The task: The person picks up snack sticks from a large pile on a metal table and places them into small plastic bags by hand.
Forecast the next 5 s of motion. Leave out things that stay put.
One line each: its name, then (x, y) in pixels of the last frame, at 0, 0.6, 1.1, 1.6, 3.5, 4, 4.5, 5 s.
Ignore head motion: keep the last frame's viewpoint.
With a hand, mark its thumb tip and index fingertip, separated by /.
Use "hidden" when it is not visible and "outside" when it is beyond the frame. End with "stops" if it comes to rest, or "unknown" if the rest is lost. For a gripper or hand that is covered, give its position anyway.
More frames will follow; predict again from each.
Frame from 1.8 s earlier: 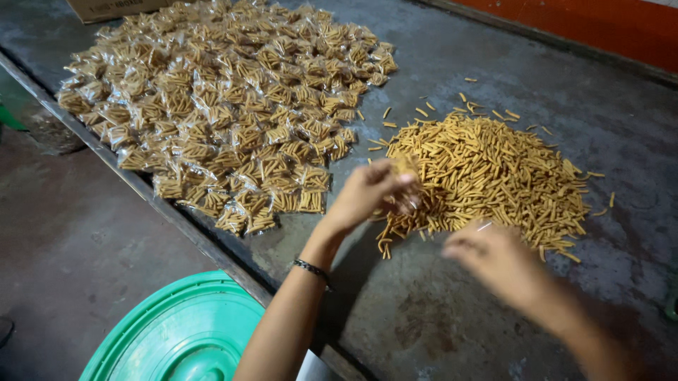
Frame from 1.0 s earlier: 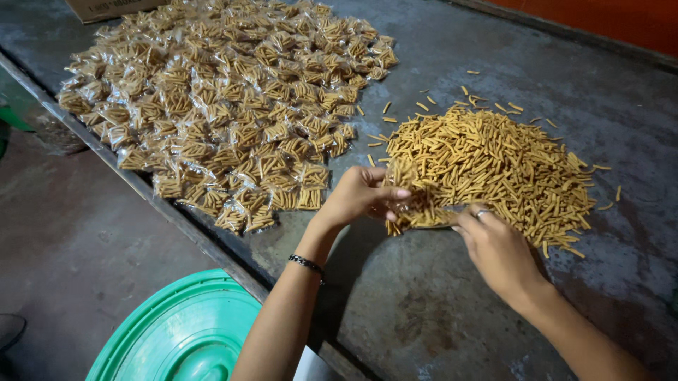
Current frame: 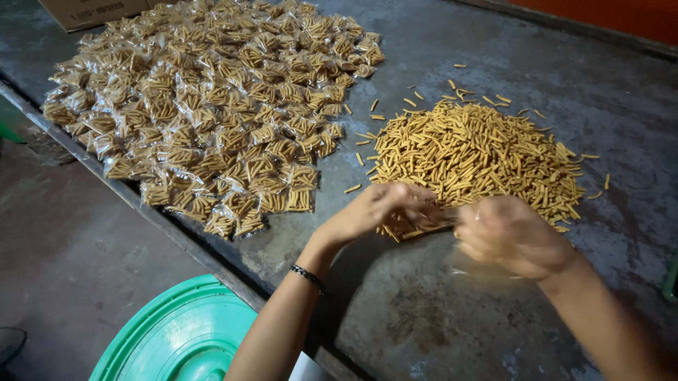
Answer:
small clear bag of snack sticks: (418, 206) (433, 232) (434, 210) (440, 190) hidden hidden hidden hidden
green-wrapped pack of small plastic bags: hidden hidden hidden hidden hidden outside outside (428, 304)
left hand: (408, 194)/(435, 203) (429, 234)/(431, 228) (430, 215)/(429, 204) (433, 205)/(422, 205) unknown
right hand: (491, 237)/(505, 242) (446, 211)/(444, 227) (446, 211)/(444, 211) (447, 203)/(452, 218) outside outside outside (427, 265)/(415, 262)

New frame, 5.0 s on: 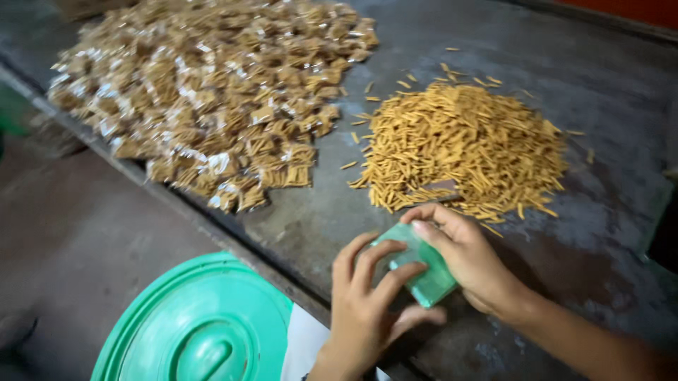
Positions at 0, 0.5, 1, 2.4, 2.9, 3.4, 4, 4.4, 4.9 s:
green-wrapped pack of small plastic bags: (417, 264) (402, 259) (450, 245) (437, 224) (418, 256) (427, 254) (479, 238) (445, 244) (420, 239)
left hand: (445, 323)/(420, 273) (398, 260)/(364, 215) (423, 278)/(394, 223) (434, 296)/(396, 241) (414, 287)/(406, 285) (381, 260)/(385, 258) (381, 263)/(388, 259) (422, 294)/(438, 279) (404, 268)/(406, 279)
right hand: (417, 231)/(406, 229) (402, 266)/(390, 259) (472, 194)/(471, 216) (428, 217)/(418, 195) (409, 237)/(400, 213) (423, 245)/(432, 268) (461, 229)/(461, 229) (456, 194)/(454, 216) (410, 237)/(396, 223)

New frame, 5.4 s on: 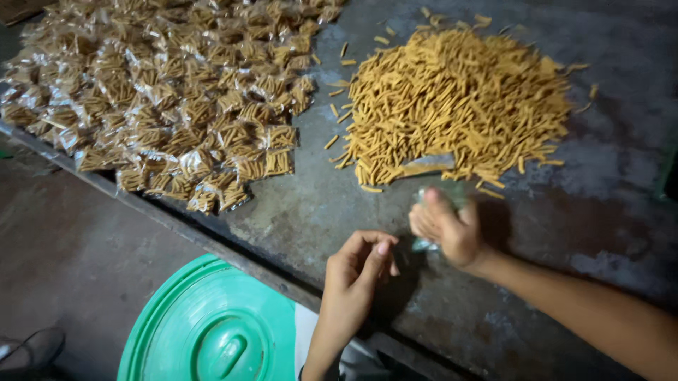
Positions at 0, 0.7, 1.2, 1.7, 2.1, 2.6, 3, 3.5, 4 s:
green-wrapped pack of small plastic bags: (436, 220) (426, 232) (436, 225) (495, 164) (446, 227) (425, 234) (439, 223) (440, 211) (434, 213)
left hand: (386, 250)/(397, 250) (378, 248)/(389, 249) (377, 248)/(388, 248) (375, 248)/(389, 248) (378, 248)/(391, 249) (380, 249)/(393, 250) (393, 255)/(403, 253) (411, 270)/(410, 246) (413, 258)/(388, 235)
right hand: (434, 197)/(442, 233) (435, 213)/(446, 239) (424, 216)/(439, 239) (485, 144)/(451, 136) (464, 195)/(456, 198) (407, 223)/(392, 228) (419, 200)/(405, 204) (446, 176)/(428, 169) (423, 204)/(414, 196)

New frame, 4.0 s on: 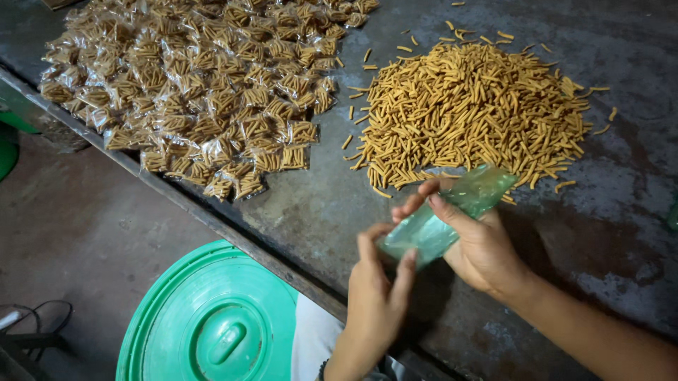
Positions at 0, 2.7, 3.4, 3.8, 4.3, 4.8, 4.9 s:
green-wrapped pack of small plastic bags: (443, 218) (439, 236) (442, 222) (439, 220) (438, 209) (430, 208) (425, 210)
left hand: (418, 260)/(396, 236) (371, 245)/(380, 233) (376, 247)/(386, 236) (388, 251)/(399, 246) (426, 270)/(427, 241) (424, 266)/(385, 233) (425, 266)/(388, 225)
right hand: (433, 207)/(424, 200) (433, 210)/(425, 212) (440, 201)/(427, 197) (431, 192)/(423, 194) (446, 185)/(432, 174) (439, 197)/(413, 185) (439, 203)/(411, 185)

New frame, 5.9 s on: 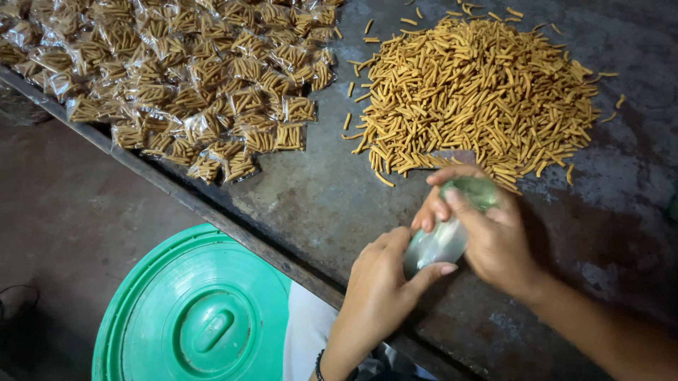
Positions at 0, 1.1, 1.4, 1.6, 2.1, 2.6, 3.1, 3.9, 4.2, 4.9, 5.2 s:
green-wrapped pack of small plastic bags: (447, 228) (451, 209) (429, 229) (508, 198) (455, 240) (449, 219) (453, 207) (441, 202) (430, 220) (434, 224) (436, 218)
left hand: (447, 270)/(422, 251) (372, 238)/(368, 212) (371, 239)/(365, 213) (371, 244)/(365, 216) (373, 240)/(367, 214) (376, 243)/(368, 216) (377, 240)/(369, 214) stops
right hand: (442, 201)/(431, 192) (464, 191)/(466, 178) (426, 207)/(409, 202) (501, 177)/(477, 175) (444, 212)/(425, 211) (436, 200)/(424, 204) (450, 174)/(449, 162) (428, 181)/(424, 177) (446, 193)/(444, 212) (419, 209)/(414, 206) (416, 212)/(415, 206)

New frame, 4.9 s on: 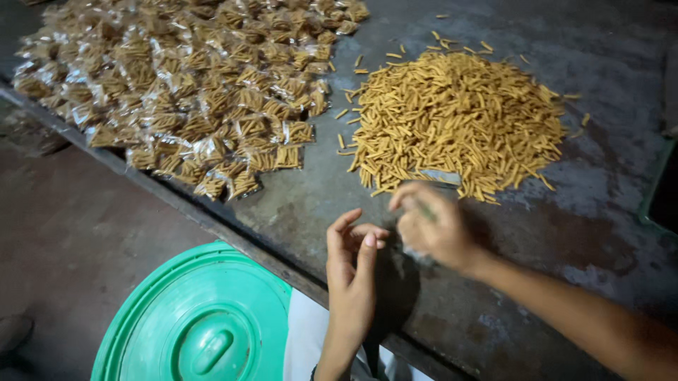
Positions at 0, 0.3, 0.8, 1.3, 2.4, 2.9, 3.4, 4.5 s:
green-wrapped pack of small plastic bags: (420, 231) (422, 226) (439, 226) (409, 213) (375, 236) (391, 222) (404, 190) (400, 200)
left hand: (372, 243)/(363, 220) (370, 242)/(362, 221) (440, 280)/(417, 236) (395, 243)/(377, 208) (343, 219)/(336, 233) (330, 228)/(338, 195) (350, 226)/(350, 217) (351, 230)/(346, 221)
right hand: (405, 217)/(401, 215) (403, 221)/(403, 215) (451, 182)/(438, 182) (432, 199)/(425, 198) (398, 238)/(383, 238) (398, 234)/(395, 227) (411, 204)/(406, 215) (407, 218)/(401, 217)

